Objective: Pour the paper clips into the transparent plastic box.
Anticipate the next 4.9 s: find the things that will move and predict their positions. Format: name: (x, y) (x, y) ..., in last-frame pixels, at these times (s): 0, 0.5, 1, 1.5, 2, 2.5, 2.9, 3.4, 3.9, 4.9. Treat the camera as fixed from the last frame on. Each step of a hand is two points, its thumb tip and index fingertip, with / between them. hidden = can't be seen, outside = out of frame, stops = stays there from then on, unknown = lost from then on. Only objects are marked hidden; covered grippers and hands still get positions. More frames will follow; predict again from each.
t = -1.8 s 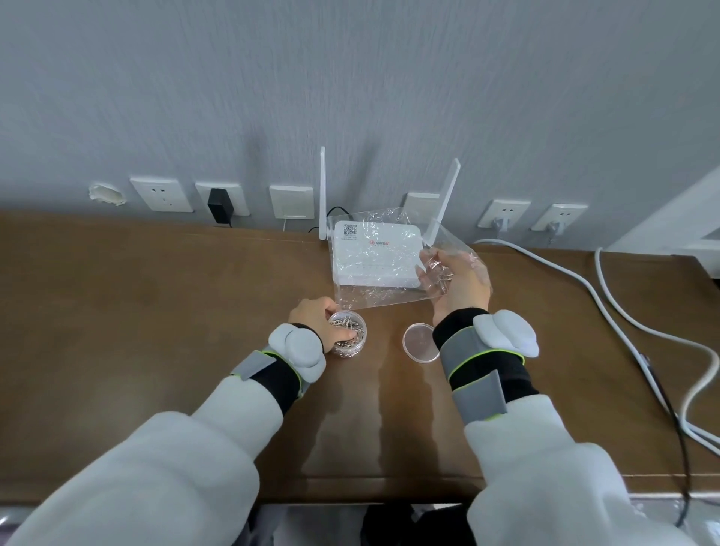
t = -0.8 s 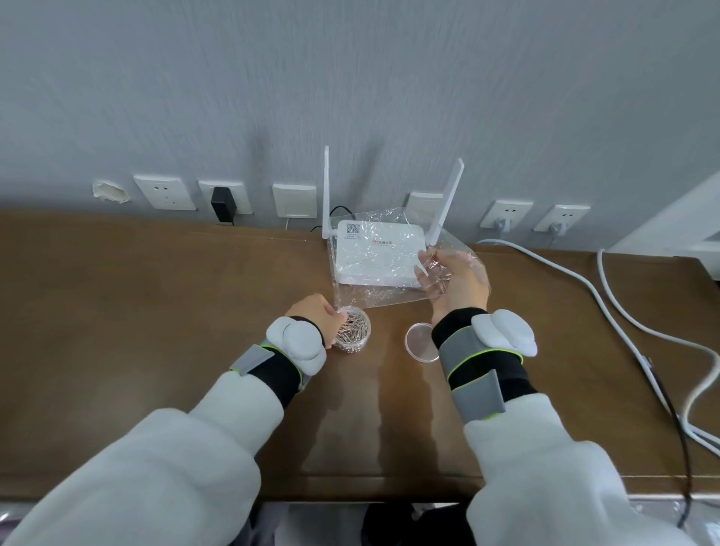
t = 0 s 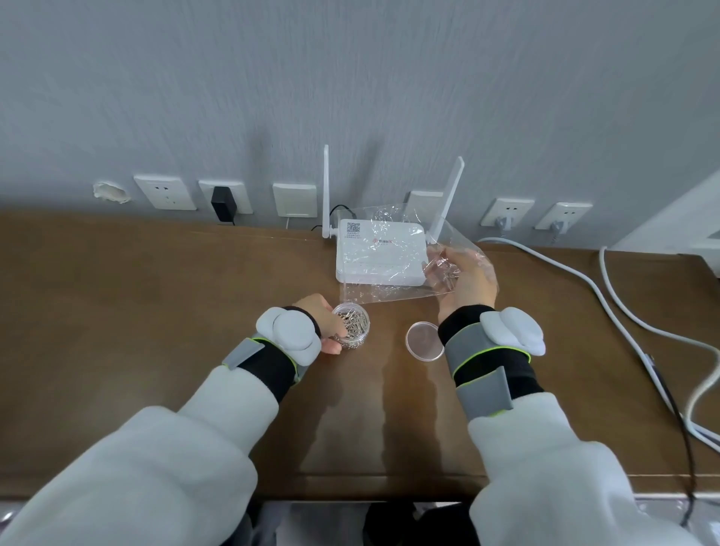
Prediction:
clear plastic bag: (412, 256) (409, 256) (394, 226) (376, 216) (350, 188) (388, 197) (352, 192) (350, 200) (350, 207) (356, 210)
bunch of silver paper clips: (444, 275) (441, 275) (435, 265) (427, 267) (419, 270) (411, 272) (437, 254) (447, 241) (429, 240) (404, 244)
left hand: (342, 334)/(338, 324) (352, 330)/(334, 330) (390, 266)/(385, 267) (345, 236)/(350, 234) (362, 201)/(393, 201) (390, 171)/(426, 179) (333, 196)/(369, 204) (312, 222)/(337, 213) (313, 230)/(340, 222) (320, 237)/(344, 229)
right hand: (438, 255)/(449, 248) (436, 254)/(449, 247) (429, 243)/(441, 235) (464, 225)/(452, 219) (439, 226)/(441, 208) (420, 265)/(371, 286) (433, 261)/(430, 255) (454, 255)/(463, 228) (452, 239)/(460, 218) (466, 218)/(456, 206)

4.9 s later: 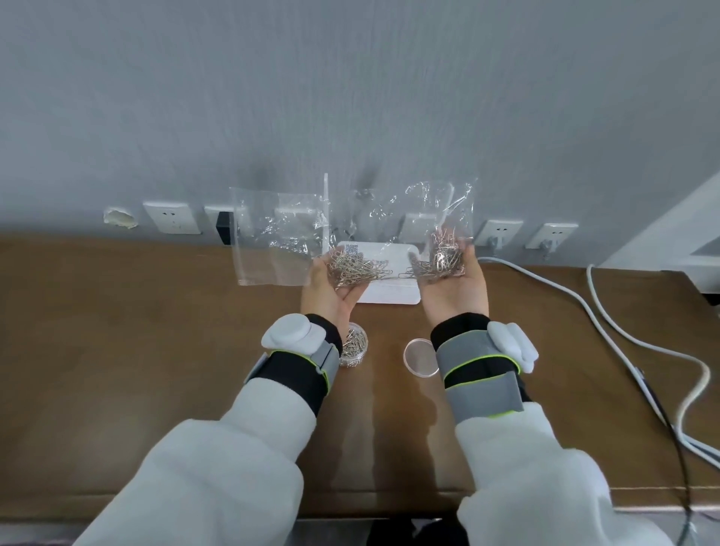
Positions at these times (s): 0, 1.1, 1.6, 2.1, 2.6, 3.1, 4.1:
clear plastic bag: (354, 234) (387, 269) (390, 271) (393, 280) (398, 286) (400, 282) (400, 275)
bunch of silver paper clips: (399, 265) (408, 294) (406, 298) (406, 304) (409, 309) (410, 307) (413, 299)
left hand: (321, 259)/(343, 251) (336, 282)/(345, 275) (317, 299)/(302, 276) (350, 297)/(351, 290) (351, 319)/(352, 309) (354, 317)/(353, 309) (348, 321)/(351, 311)
right hand: (457, 240)/(447, 230) (414, 280)/(441, 255) (416, 287)/(446, 262) (418, 293)/(444, 265) (426, 294)/(450, 256) (424, 293)/(455, 250) (426, 282)/(455, 232)

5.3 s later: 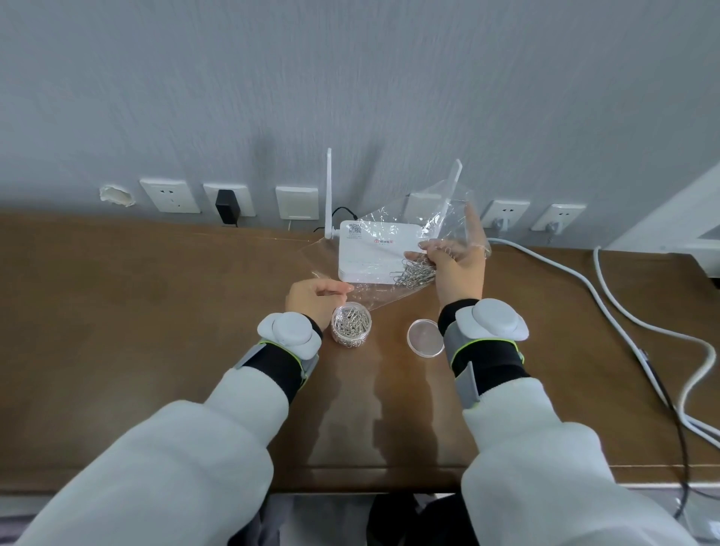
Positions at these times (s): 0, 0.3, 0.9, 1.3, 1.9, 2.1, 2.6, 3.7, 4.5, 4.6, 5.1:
clear plastic bag: (403, 248) (403, 248) (409, 245) (416, 250) (425, 250) (426, 249) (426, 250) (427, 250) (412, 256) stops
bunch of silver paper clips: (415, 274) (417, 272) (426, 271) (435, 271) (442, 269) (442, 268) (442, 269) (442, 271) (422, 283) (419, 286) (428, 277)
left hand: (342, 298)/(350, 289) (342, 298)/(350, 291) (347, 300)/(354, 289) (340, 303)/(335, 285) (349, 323)/(344, 305) (352, 326)/(345, 308) (355, 334)/(346, 315) (343, 322)/(342, 313) (352, 280)/(346, 273) stops
right hand: (428, 247)/(435, 203) (427, 251)/(430, 206) (444, 253)/(468, 196) (452, 265)/(491, 221) (464, 260)/(503, 219) (463, 261)/(503, 221) (462, 262)/(503, 224) (464, 263)/(503, 225) (446, 262)/(486, 221) (444, 264)/(484, 223) (450, 265)/(479, 228)

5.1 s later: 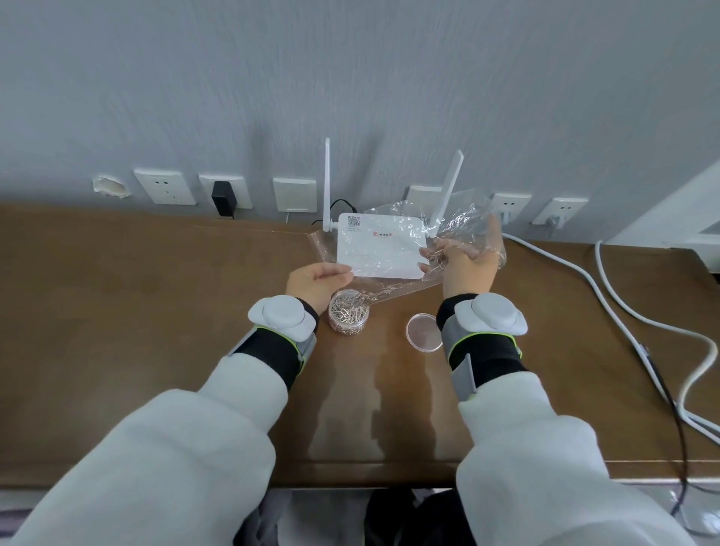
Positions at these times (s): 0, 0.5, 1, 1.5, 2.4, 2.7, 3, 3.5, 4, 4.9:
clear plastic bag: (411, 247) (419, 238) (420, 240) (421, 240) (422, 236) (423, 237) (427, 238) (429, 237) (436, 237) (438, 236)
bunch of silver paper clips: (428, 270) (440, 258) (442, 258) (442, 258) (444, 254) (445, 254) (448, 253) (450, 253) (455, 253) (457, 252)
left hand: (349, 275)/(347, 268) (357, 292)/(353, 275) (341, 312)/(348, 293) (331, 304)/(344, 291) (350, 295)/(356, 289) (334, 298)/(354, 287) (355, 293)/(358, 289) (357, 289)/(361, 292) (356, 297)/(346, 290) (356, 306)/(346, 293)
right hand: (451, 258)/(481, 221) (457, 251)/(501, 209) (464, 253)/(494, 210) (461, 253)/(492, 212) (462, 252)/(501, 209) (464, 251)/(503, 209) (468, 250)/(509, 211) (469, 252)/(511, 214) (478, 256)/(517, 216) (487, 260)/(523, 230)

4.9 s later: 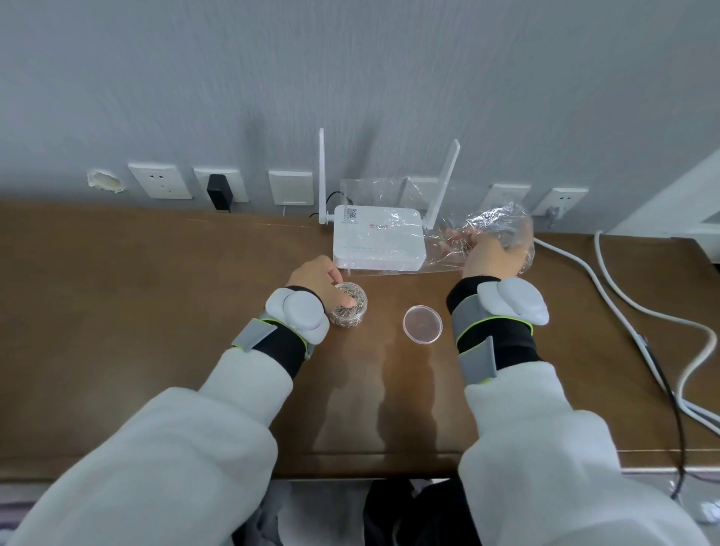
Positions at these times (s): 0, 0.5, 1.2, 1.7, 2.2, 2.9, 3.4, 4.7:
clear plastic bag: (434, 227) (428, 232) (428, 232) (428, 232) (427, 230) (381, 195) (361, 203) (353, 199)
bunch of silver paper clips: (453, 243) (449, 246) (449, 246) (449, 245) (449, 244) (420, 234) (419, 246) (375, 233)
left hand: (352, 298)/(342, 285) (349, 287)/(352, 284) (328, 288)/(347, 275) (340, 303)/(350, 282) (348, 294)/(346, 283) (386, 226)/(392, 231) (341, 198)/(345, 208) (313, 238)/(316, 223)
right hand: (483, 250)/(520, 220) (474, 253)/(512, 212) (475, 252)/(514, 212) (476, 253)/(513, 216) (471, 251)/(511, 211) (423, 230)/(461, 201) (430, 222)/(426, 228) (460, 183)/(449, 163)

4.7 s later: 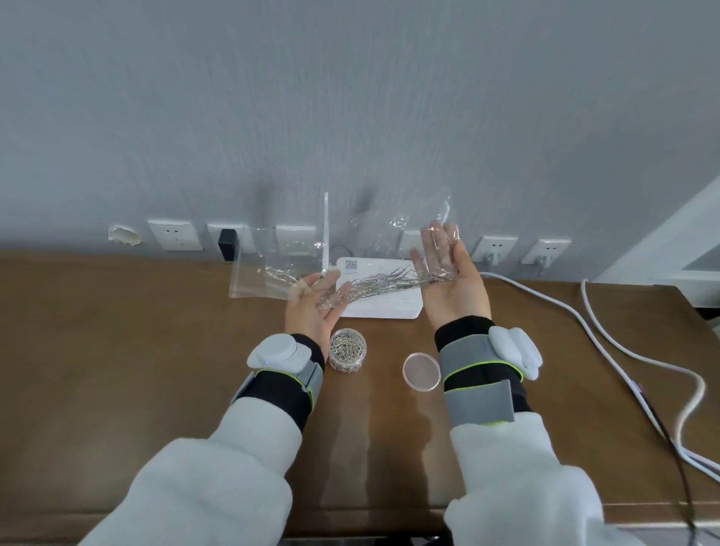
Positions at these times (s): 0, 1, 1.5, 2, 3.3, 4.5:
clear plastic bag: (354, 256) (381, 251) (409, 258) (431, 274) (452, 272) (447, 279)
bunch of silver paper clips: (375, 286) (379, 280) (394, 293) (416, 301) (421, 308) (369, 333)
left hand: (317, 290)/(321, 277) (337, 277)/(355, 271) (355, 283)/(365, 278) (321, 290)/(332, 277) (363, 317)/(363, 318) (362, 321)/(362, 323)
right hand: (450, 242)/(440, 225) (412, 257)/(390, 249) (404, 267)/(399, 257) (427, 279)/(422, 268) (436, 285)/(427, 276) (438, 292)/(427, 284)

